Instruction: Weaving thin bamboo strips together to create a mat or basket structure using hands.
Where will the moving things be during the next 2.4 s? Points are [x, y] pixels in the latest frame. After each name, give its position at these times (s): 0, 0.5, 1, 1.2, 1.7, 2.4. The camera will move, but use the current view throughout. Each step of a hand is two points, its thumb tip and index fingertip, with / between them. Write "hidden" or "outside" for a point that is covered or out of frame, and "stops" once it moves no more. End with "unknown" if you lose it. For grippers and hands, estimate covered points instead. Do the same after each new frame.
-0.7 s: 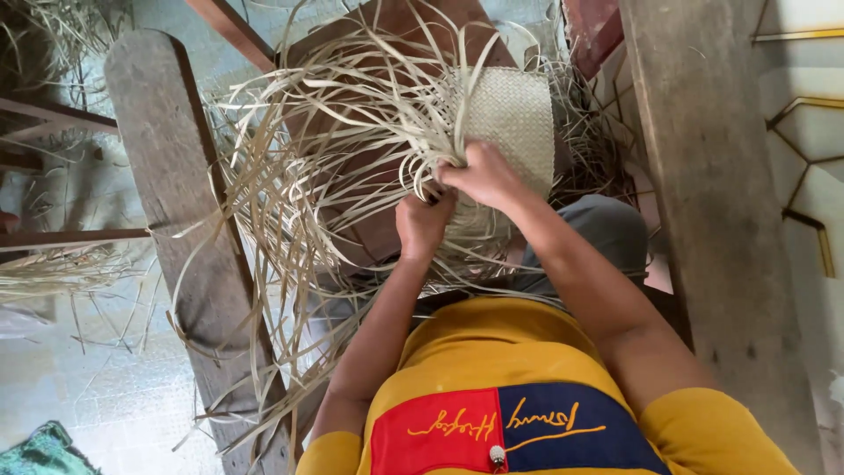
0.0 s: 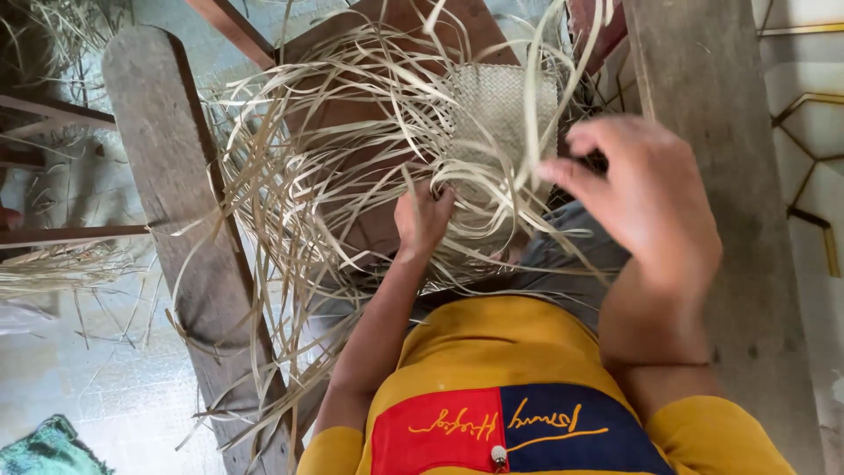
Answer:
partly woven bamboo mat: [494, 148] [498, 148] [507, 151] [508, 150] [527, 154] [527, 153]
long thin bamboo strip: hidden hidden [431, 235] [482, 184] [543, 165] hidden
left hand: [450, 189]/[438, 201] [457, 197]/[448, 202] [249, 97]/[215, 92] [386, 197]/[402, 202] [330, 179]/[289, 160] [443, 219]/[449, 211]
right hand: [546, 172]/[571, 150] [482, 228]/[483, 227] [479, 250]/[492, 224] [487, 226]/[495, 208] [647, 156]/[651, 156] [497, 165]/[497, 146]

